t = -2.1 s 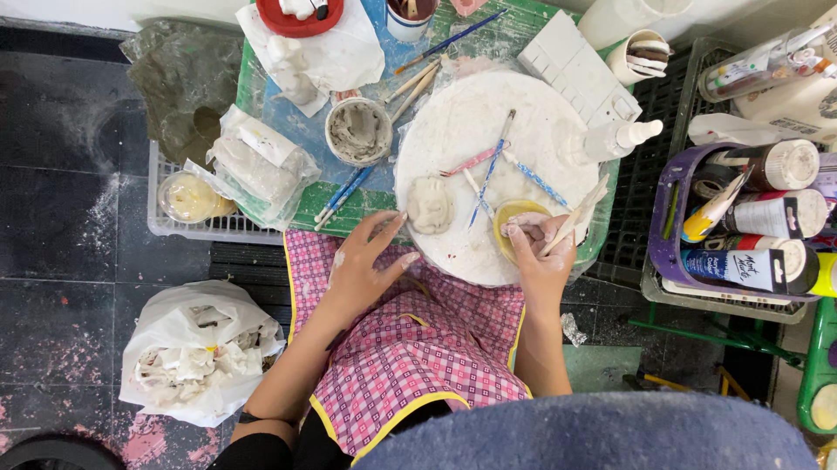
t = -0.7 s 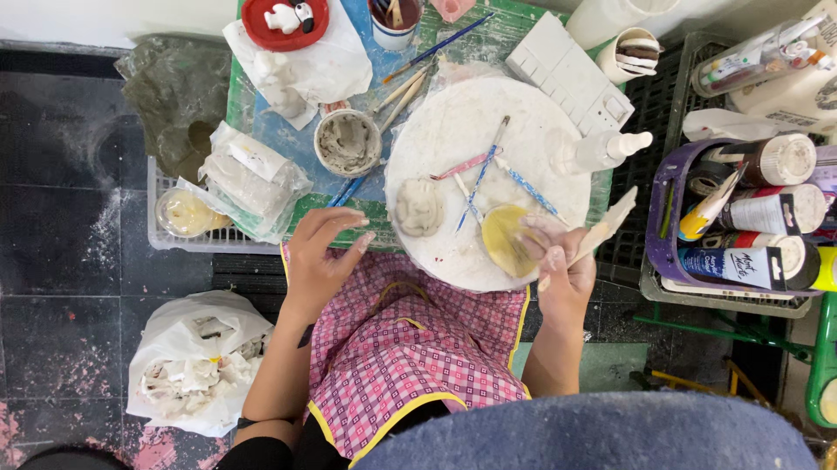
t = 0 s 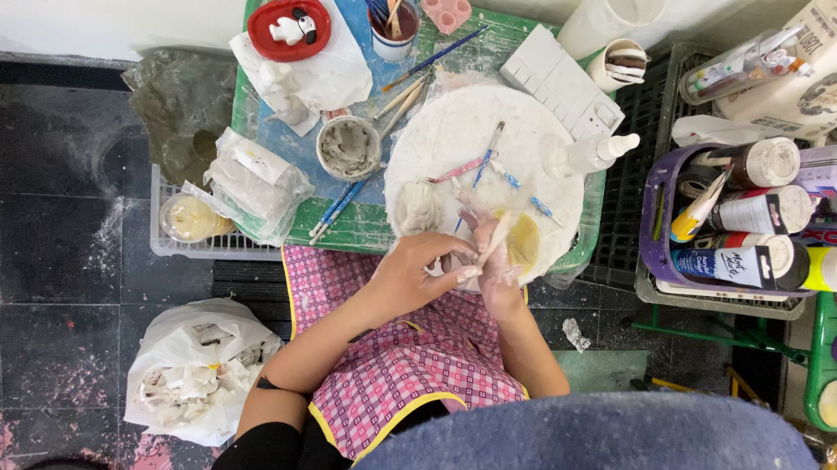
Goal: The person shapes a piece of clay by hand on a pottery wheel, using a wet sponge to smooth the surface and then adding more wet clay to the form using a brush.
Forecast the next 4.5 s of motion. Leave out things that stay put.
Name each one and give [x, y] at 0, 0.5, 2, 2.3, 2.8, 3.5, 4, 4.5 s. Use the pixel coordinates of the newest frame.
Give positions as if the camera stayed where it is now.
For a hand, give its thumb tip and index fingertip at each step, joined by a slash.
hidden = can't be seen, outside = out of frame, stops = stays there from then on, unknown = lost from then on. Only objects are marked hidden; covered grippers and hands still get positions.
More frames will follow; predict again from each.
wooden modelling knife: [492, 245] [414, 211] [450, 211] [404, 178] [457, 214] [418, 229] [461, 222] [407, 226]
left hand: [465, 273]/[469, 254] [408, 239]/[420, 238] [429, 233]/[417, 233] [390, 207]/[383, 204] [434, 234]/[419, 232] [406, 243]/[405, 235] [437, 246]/[427, 240] [398, 226]/[405, 259]
right hand: [492, 257]/[477, 245] [569, 228]/[490, 181] [561, 222]/[497, 173] [585, 222]/[516, 177] [566, 230]/[493, 194] [577, 211]/[517, 171] [585, 216]/[527, 165] [557, 231]/[530, 175]

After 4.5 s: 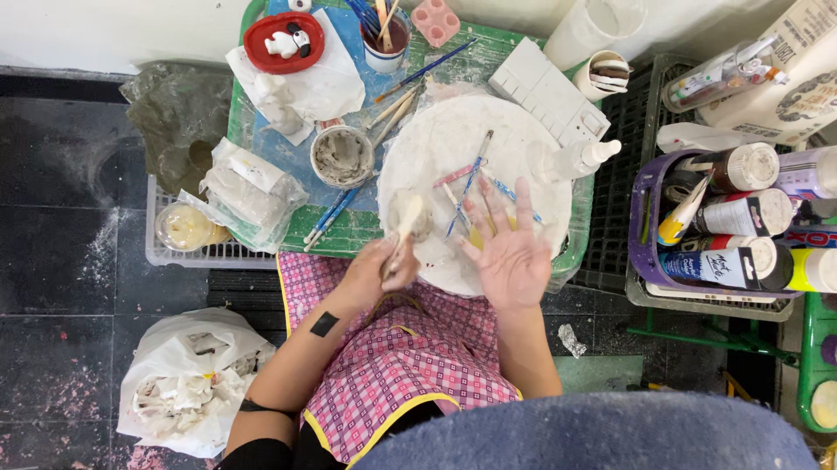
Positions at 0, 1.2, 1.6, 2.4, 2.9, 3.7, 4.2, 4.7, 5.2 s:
wooden modelling knife: [402, 235] [452, 157] [397, 152] [418, 178] [462, 168] [492, 160] [427, 175] [435, 194] [506, 175]
cup of wet grey clay: [341, 157] [341, 157] [343, 160] [356, 177] [356, 188] [357, 202] [390, 210] [383, 216] [374, 213]
left hand: [393, 236]/[400, 268] [360, 209]/[329, 181] [375, 181]/[304, 124] [388, 207]/[325, 142] [385, 222]/[333, 148] [374, 237]/[337, 163] [399, 261]/[363, 150] [391, 266]/[366, 168] [387, 260]/[352, 171]
right hand: [547, 237]/[520, 184] [473, 176]/[472, 160] [428, 167]/[420, 153] [454, 199]/[431, 182] [481, 184]/[475, 169] [515, 169]/[504, 158] [455, 185]/[450, 176] [467, 198]/[455, 195] [521, 181]/[518, 169]

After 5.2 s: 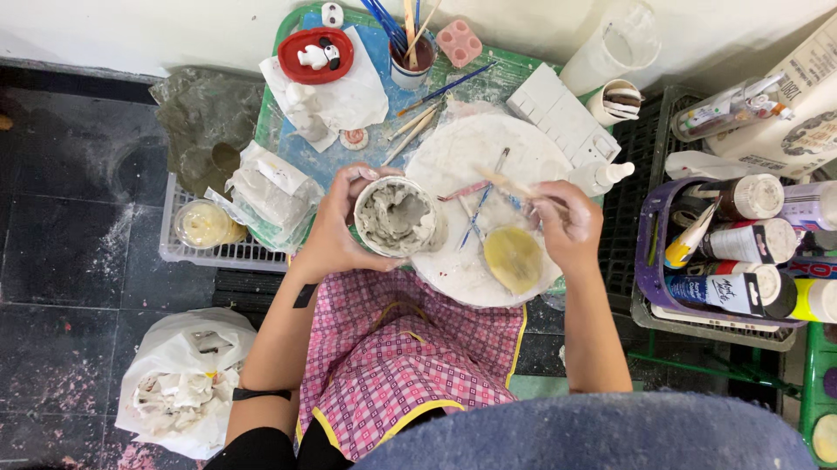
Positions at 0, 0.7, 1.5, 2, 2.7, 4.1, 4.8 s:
wooden modelling knife: [521, 192] [453, 202] [535, 177] [546, 206] [536, 228] stops
cup of wet grey clay: [395, 217] [429, 236] [382, 201] [369, 158] stops
oval sculpted clay piece: [437, 230] [437, 230] [437, 230] [437, 230] [437, 230] [425, 230] [370, 210]
left hand: [402, 264]/[376, 176] [422, 282]/[416, 180] [390, 251]/[359, 158] [390, 185]/[349, 133] [412, 265]/[405, 210] [421, 265]/[418, 208] [342, 228]/[387, 193]
right hand: [534, 199]/[532, 187] [480, 209]/[477, 203] [551, 194]/[550, 185] [563, 236]/[562, 216] [550, 258]/[553, 242] [548, 258]/[551, 245] [549, 263]/[552, 250]

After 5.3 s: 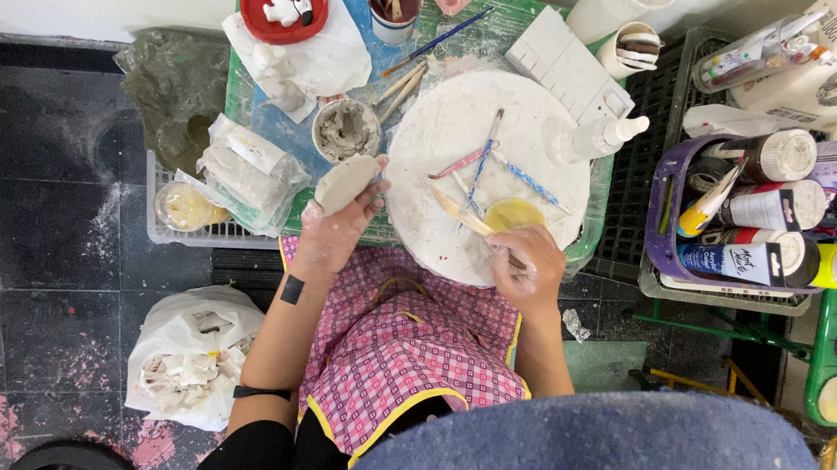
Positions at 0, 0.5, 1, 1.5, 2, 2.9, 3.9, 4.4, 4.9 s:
wooden modelling knife: [476, 225] [491, 186] [517, 181] [561, 207] [552, 182] [552, 160] stops
oval sculpted clay piece: [347, 184] [355, 184] [419, 176] [427, 175] [429, 194] stops
thin blue paintbrush: [481, 164] [481, 164] [481, 164] [481, 164] [481, 164] [481, 164] [481, 164] [484, 148] outside
pink sculpting tool: [460, 162] [465, 143] [468, 113] stops
left hand: [316, 203]/[365, 159] [346, 207]/[358, 158] [417, 214]/[405, 149] [415, 214]/[420, 149] [428, 226]/[428, 215] [447, 246]/[451, 239] [486, 220]/[463, 216] [489, 242]/[475, 238] [389, 197]/[387, 193]
right hand: [502, 243]/[495, 236] [510, 211]/[505, 200] [534, 213]/[531, 201] [572, 243]/[571, 229] [565, 204]/[565, 196] [523, 240]/[531, 238] [525, 227]/[528, 218] [487, 213]/[481, 189] outside

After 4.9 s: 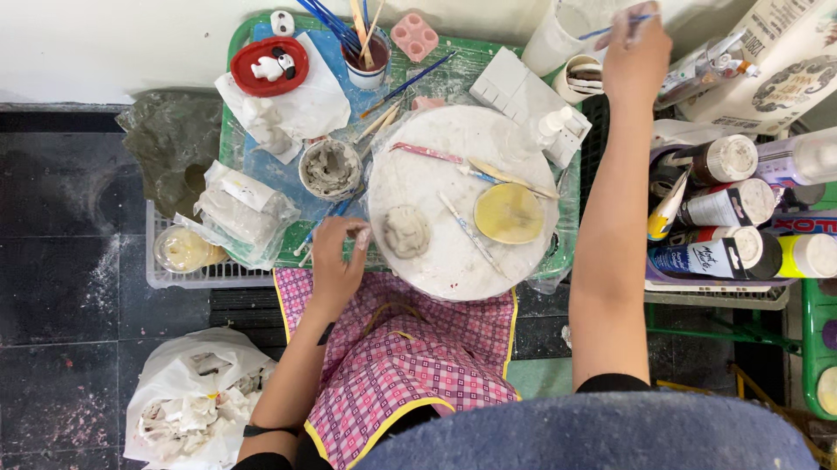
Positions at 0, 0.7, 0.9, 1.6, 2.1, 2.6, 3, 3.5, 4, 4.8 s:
thin blue paintbrush: [617, 26] [499, 258] [493, 271] [476, 276] [478, 271] [475, 262] [470, 264] [483, 264] stops
left hand: [366, 233]/[364, 230] [398, 273]/[376, 215] stops
right hand: [624, 6]/[625, 19] [515, 264]/[515, 262] [502, 282]/[503, 274] [485, 278]/[481, 274] [490, 272]/[477, 267] [484, 262]/[472, 258] [479, 263]/[465, 258] [490, 261]/[473, 257] [500, 259]/[480, 255] [500, 261]/[479, 258]

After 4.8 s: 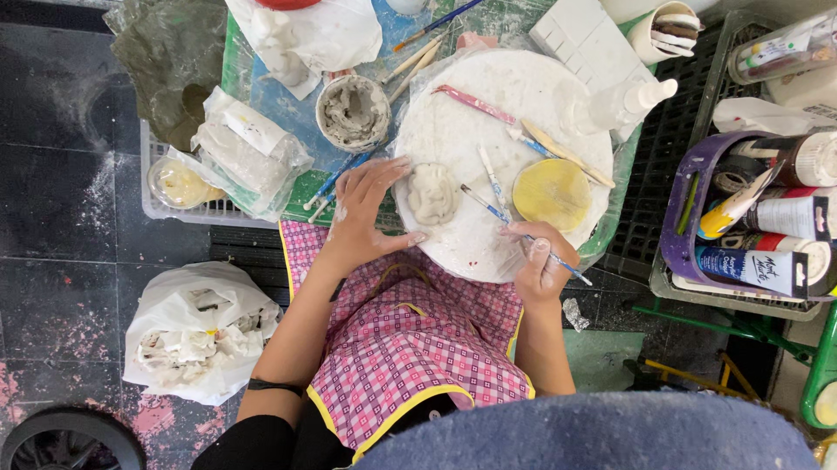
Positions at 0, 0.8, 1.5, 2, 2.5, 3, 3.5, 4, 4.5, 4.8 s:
thin blue paintbrush: [526, 235] [499, 277] [474, 284] [468, 285] [496, 281] [472, 300] [499, 316] [506, 307] [518, 315] [513, 314]
left hand: [422, 237]/[405, 169] [417, 242]/[402, 173] [415, 245]/[403, 176] [417, 246]/[402, 178] [424, 248]/[402, 185] [434, 264]/[411, 208] [431, 270]/[416, 223] [431, 270]/[420, 229] stops
right hand: [542, 236]/[516, 227] [509, 280]/[495, 271] [476, 279]/[470, 273] [477, 286]/[469, 281] [506, 282]/[491, 273] [470, 301]/[468, 290] [498, 313]/[492, 305] [493, 297]/[501, 292] [505, 305]/[509, 294] [500, 304]/[506, 295]

